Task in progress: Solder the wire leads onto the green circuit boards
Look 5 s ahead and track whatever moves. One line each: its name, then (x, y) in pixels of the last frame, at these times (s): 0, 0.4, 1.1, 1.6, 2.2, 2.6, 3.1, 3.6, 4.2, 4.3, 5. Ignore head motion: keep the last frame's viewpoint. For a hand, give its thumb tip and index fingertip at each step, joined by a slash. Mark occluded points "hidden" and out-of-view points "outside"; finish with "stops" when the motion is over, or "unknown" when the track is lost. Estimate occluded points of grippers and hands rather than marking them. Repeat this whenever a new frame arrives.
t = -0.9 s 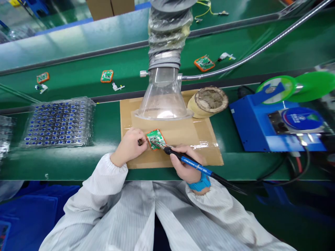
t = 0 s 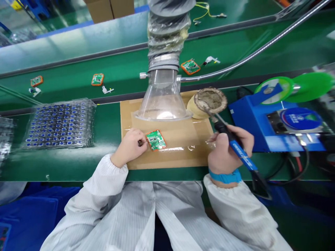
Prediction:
blue soldering iron: (231, 142) (224, 142) (205, 154) (206, 153) (195, 151) (167, 159) (167, 159) (170, 158) (181, 155) (180, 155) (189, 157)
green circuit board with orange rim: (156, 140) (156, 143) (73, 77) stops
green circuit board with orange rim: (97, 79) (97, 79) (80, 81) (89, 80) (151, 156) (143, 160) (141, 157) (155, 155) (175, 165) (171, 164) (162, 148)
left hand: (144, 143)/(143, 147) (143, 144)/(142, 147) (101, 89)/(97, 85) (100, 84)/(97, 87) (144, 138)/(139, 140) (81, 128)/(84, 123) (71, 114)/(72, 115) (121, 133)/(120, 135) (162, 154)/(158, 154) (160, 154)/(157, 155) (148, 141)/(146, 147)
right hand: (221, 134)/(225, 128) (212, 136)/(219, 127) (193, 149)/(197, 143) (196, 147)/(197, 141) (182, 146)/(183, 139) (156, 157)/(158, 144) (156, 157)/(159, 144) (159, 153)/(162, 142) (161, 149)/(169, 141) (161, 150)/(167, 141) (171, 148)/(175, 141)

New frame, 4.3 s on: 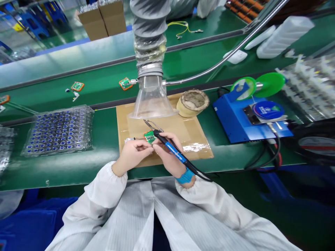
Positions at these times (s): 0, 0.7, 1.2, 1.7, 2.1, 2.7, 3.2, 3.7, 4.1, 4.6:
blue soldering iron: (171, 148) (180, 150) (182, 153) (179, 157) (179, 157) (179, 157) (210, 146) (214, 147) (202, 156) (197, 150)
green circuit board with orange rim: (150, 137) (150, 136) (151, 135) (151, 134) (151, 133) (151, 133) (151, 133) (136, 132) (61, 84) (61, 84)
green circuit board with orange rim: (126, 84) (126, 84) (126, 84) (126, 84) (126, 84) (126, 84) (126, 84) (126, 84) (126, 84) (67, 65)
left hand: (154, 149)/(152, 151) (143, 141)/(142, 146) (143, 141)/(142, 146) (143, 142)/(142, 145) (143, 142)/(142, 145) (143, 142)/(142, 145) (143, 141)/(141, 146) (133, 133)/(131, 136) (97, 93)/(98, 91) (90, 96)/(87, 92)
right hand: (154, 145)/(159, 137) (164, 144)/(168, 138) (166, 148)/(166, 146) (165, 150)/(165, 149) (165, 150)/(166, 150) (165, 151)/(165, 150) (196, 138)/(199, 136) (199, 138)/(204, 131) (188, 150)/(192, 145) (189, 147)/(190, 142)

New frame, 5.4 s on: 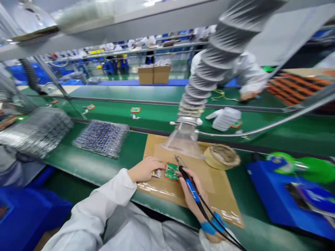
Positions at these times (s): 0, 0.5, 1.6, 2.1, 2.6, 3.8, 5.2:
blue soldering iron: (190, 187) (180, 191) (190, 192) (191, 184) (209, 199) (200, 200) (241, 195)
green circuit board with orange rim: (172, 172) (169, 171) (177, 172) (176, 166) (177, 169) stops
left hand: (152, 172)/(165, 171) (111, 135)/(114, 132) (171, 170)/(169, 171) (172, 175)/(170, 177) (166, 168)/(164, 172) (167, 169)/(164, 172) (164, 170)/(161, 171)
right hand: (180, 178)/(182, 169) (172, 183)/(173, 173) (181, 181)/(184, 172) (176, 173)/(181, 169) (197, 188)/(197, 186) (186, 188)/(187, 186) (228, 181)/(236, 177)

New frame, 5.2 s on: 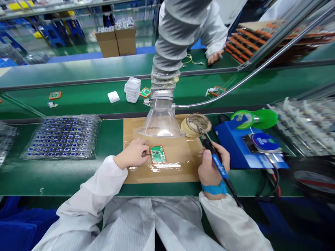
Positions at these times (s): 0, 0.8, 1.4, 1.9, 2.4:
blue soldering iron: (216, 159) (203, 166) (204, 168) (201, 167) (171, 172)
green circuit board with orange rim: (158, 155) hidden hidden (64, 101) (64, 101)
green circuit board with orange rim: (146, 92) (146, 92) (156, 92) (142, 161) (147, 183)
right hand: (205, 150)/(210, 143) (194, 159)/(195, 154) (194, 160)/(195, 154) (188, 159)/(192, 156) (160, 167)/(160, 156)

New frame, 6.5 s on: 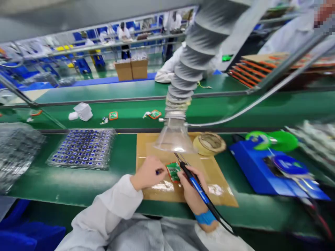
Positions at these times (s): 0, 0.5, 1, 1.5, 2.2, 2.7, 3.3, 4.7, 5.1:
blue soldering iron: (194, 183) (225, 200) (218, 200) (218, 202) (218, 203) (224, 203) (244, 194) hidden hidden
green circuit board with orange rim: (174, 171) (181, 178) (181, 175) (182, 176) (182, 176) (182, 176) (170, 174) (133, 115) (133, 115)
green circuit board with orange rim: (155, 114) (155, 114) (155, 114) (155, 114) (155, 114) (155, 114) (155, 114) (126, 124) (156, 180)
left hand: (173, 179)/(172, 182) (169, 175)/(168, 180) (169, 175)/(168, 180) (169, 175)/(168, 180) (169, 175)/(169, 181) (169, 175)/(169, 181) (163, 171)/(159, 172) (121, 129)/(124, 125) (150, 168)/(151, 168)
right hand: (182, 178)/(187, 174) (212, 191)/(210, 190) (199, 190)/(200, 189) (199, 191)/(200, 190) (199, 192)/(201, 192) (206, 191)/(205, 192) (225, 181)/(233, 174) unknown

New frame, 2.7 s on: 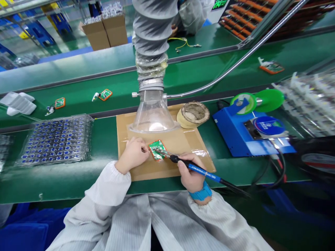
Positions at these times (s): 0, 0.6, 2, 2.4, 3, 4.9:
blue soldering iron: (194, 167) (212, 155) hidden hidden (168, 168) hidden
green circuit board with orange rim: (158, 150) (145, 151) (100, 93) stops
green circuit board with orange rim: (105, 95) (105, 95) (85, 106) (120, 168) (142, 184) (137, 192)
left hand: (147, 152)/(146, 157) (139, 150)/(136, 152) (89, 113)/(92, 108) (127, 150)/(128, 149) (146, 161)/(146, 157) (145, 159)/(144, 152)
right hand: (179, 160)/(178, 160) (197, 146)/(204, 138) unknown

